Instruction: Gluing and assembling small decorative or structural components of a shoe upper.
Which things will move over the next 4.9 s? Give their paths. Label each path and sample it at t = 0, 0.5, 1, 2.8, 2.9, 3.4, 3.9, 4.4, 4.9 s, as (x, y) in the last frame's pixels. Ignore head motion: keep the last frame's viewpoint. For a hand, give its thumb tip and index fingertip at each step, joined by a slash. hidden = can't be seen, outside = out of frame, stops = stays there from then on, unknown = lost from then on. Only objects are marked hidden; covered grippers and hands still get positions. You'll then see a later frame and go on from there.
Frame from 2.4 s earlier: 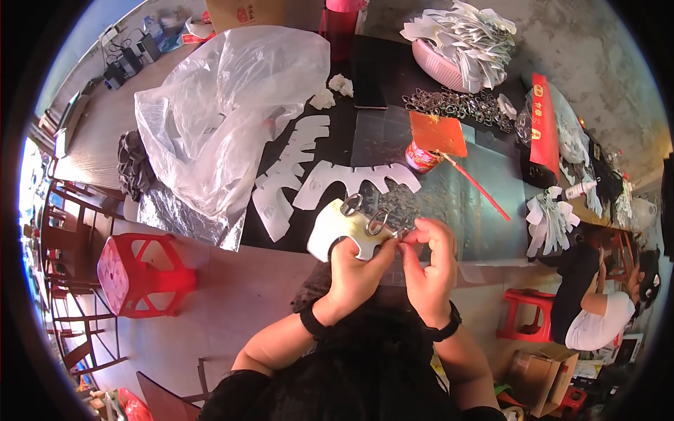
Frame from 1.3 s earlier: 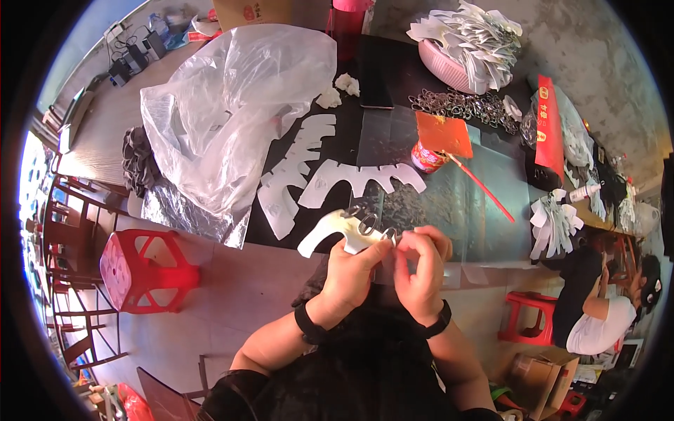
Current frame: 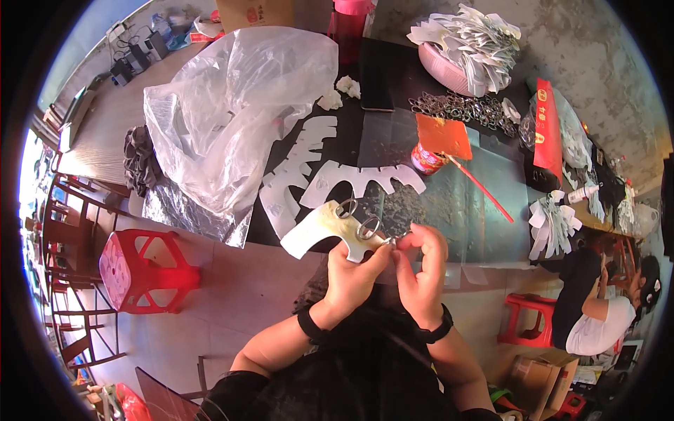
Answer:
white shoe upper piece with metal rings: (356, 236) (354, 236) (355, 241) (356, 239) (359, 236) (375, 210) (380, 208) (384, 214) (389, 216)
right hand: (397, 253)/(411, 227) (394, 253)/(400, 242) (395, 257)/(409, 234) (400, 250)/(404, 243) (400, 248)/(406, 245) (405, 250)/(410, 248) (404, 252)/(408, 252) (405, 248)/(408, 246) (405, 252)/(407, 252)

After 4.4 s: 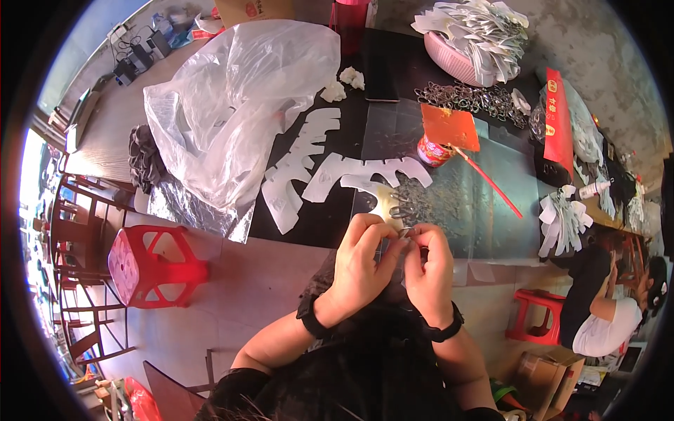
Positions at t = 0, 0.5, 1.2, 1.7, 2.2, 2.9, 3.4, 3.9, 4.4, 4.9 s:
white shoe upper piece with metal rings: (388, 208) (393, 210) (389, 212) (395, 219) (396, 222) (392, 227) (404, 281) (403, 244) (400, 218) (399, 224)
left hand: (398, 242)/(393, 234) (393, 243)/(391, 242) (389, 242)/(389, 237) (391, 252)/(393, 247) (391, 260)/(393, 254) (384, 261)/(384, 251) (393, 266)/(429, 225) (388, 232)/(407, 211) (390, 211)/(402, 192) (393, 214)/(403, 190)
right hand: (409, 243)/(413, 242) (409, 247)/(412, 248) (409, 251)/(412, 250) (412, 262)/(416, 262) (412, 268)/(416, 269) (411, 273)/(414, 272) (419, 275)/(418, 274) (410, 243)/(410, 235) (407, 211)/(412, 203) (409, 213)/(411, 209)

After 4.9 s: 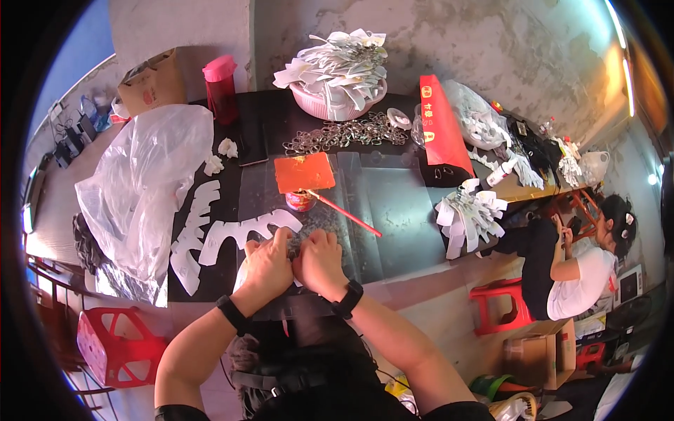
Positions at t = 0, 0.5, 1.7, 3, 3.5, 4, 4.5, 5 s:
white shoe upper piece with metal rings: (294, 268) (296, 273) (301, 269) (303, 271) (302, 270) (302, 271) (295, 270) (260, 261)
left hand: (284, 261)/(288, 237) (286, 260)/(292, 237) (286, 260)/(281, 220) (290, 261)/(282, 226) (289, 260)/(281, 226) (287, 261)/(281, 226) (281, 258)/(278, 230) (287, 271)/(298, 255)
right hand: (301, 256)/(303, 252) (304, 258)/(307, 241) (312, 259)/(317, 251) (313, 258)/(309, 258) (316, 268)/(308, 263) stops

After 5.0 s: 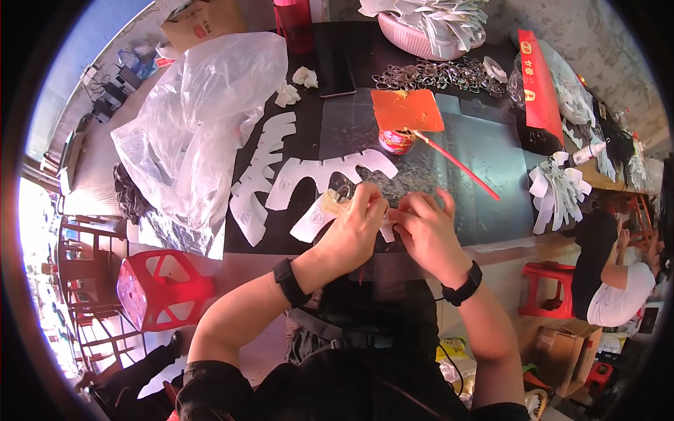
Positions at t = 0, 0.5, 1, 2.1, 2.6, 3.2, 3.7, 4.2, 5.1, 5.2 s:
left hand: (371, 223)/(387, 206) (378, 238)/(389, 223) (377, 237)/(386, 225) (378, 237)/(384, 225) (375, 244)/(379, 235) (383, 245)/(382, 237) (379, 246)/(380, 237) (387, 248)/(384, 241) (374, 245)/(377, 235) (374, 245)/(377, 237)

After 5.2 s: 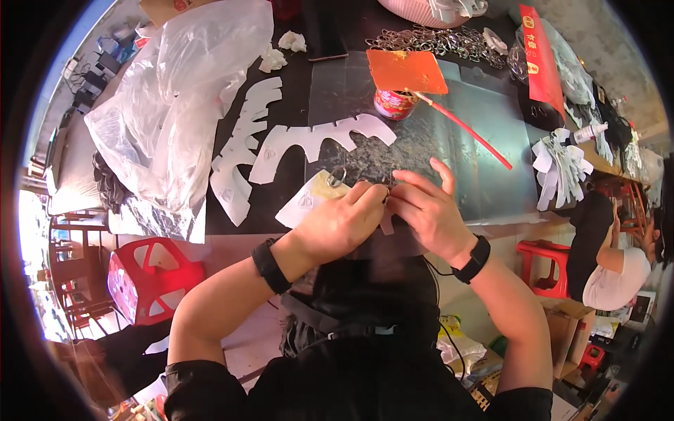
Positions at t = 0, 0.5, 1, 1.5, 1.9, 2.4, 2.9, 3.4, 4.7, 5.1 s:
white shoe upper piece with metal rings: (332, 189) (330, 191) (332, 192) (330, 190) (331, 189) (333, 189) (333, 190) (333, 191) (344, 194) (347, 193)
left hand: (370, 219)/(373, 210) (376, 246)/(369, 222) (367, 246)/(371, 223) (373, 249)/(368, 227) (371, 248)/(372, 224) (372, 247)/(375, 222) (373, 250)/(374, 223) (371, 249)/(372, 223) (376, 250)/(374, 220) (387, 251)/(389, 210)
right hand: (399, 208)/(391, 203) (408, 215)/(398, 210) (405, 216)/(398, 212) (409, 220)/(395, 213) (410, 221)/(396, 210) (406, 223)/(392, 208) (403, 227)/(393, 210) (397, 227)/(390, 208) (398, 227)/(392, 211) (404, 215)/(402, 190)

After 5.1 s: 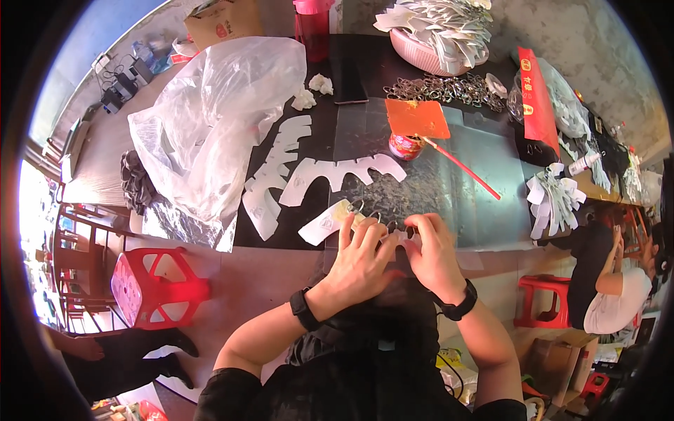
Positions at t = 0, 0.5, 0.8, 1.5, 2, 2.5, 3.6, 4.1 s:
white shoe upper piece with metal rings: (361, 221) (371, 222) (369, 226) (373, 264) (379, 237) (356, 255) (346, 255) (347, 255)
left hand: (393, 274)/(397, 237) (374, 240)/(374, 233) (369, 240)/(376, 220) (374, 254)/(370, 242) (382, 301)/(384, 277) (392, 262)/(390, 247) (372, 257)/(374, 245) (374, 256)/(375, 246)
right hand: (409, 243)/(408, 220) (413, 222)/(410, 193) (396, 238)/(392, 216) (397, 248)/(395, 236) (406, 241)/(404, 234) (400, 254)/(399, 231) (388, 248)/(385, 216) (390, 245)/(384, 218)

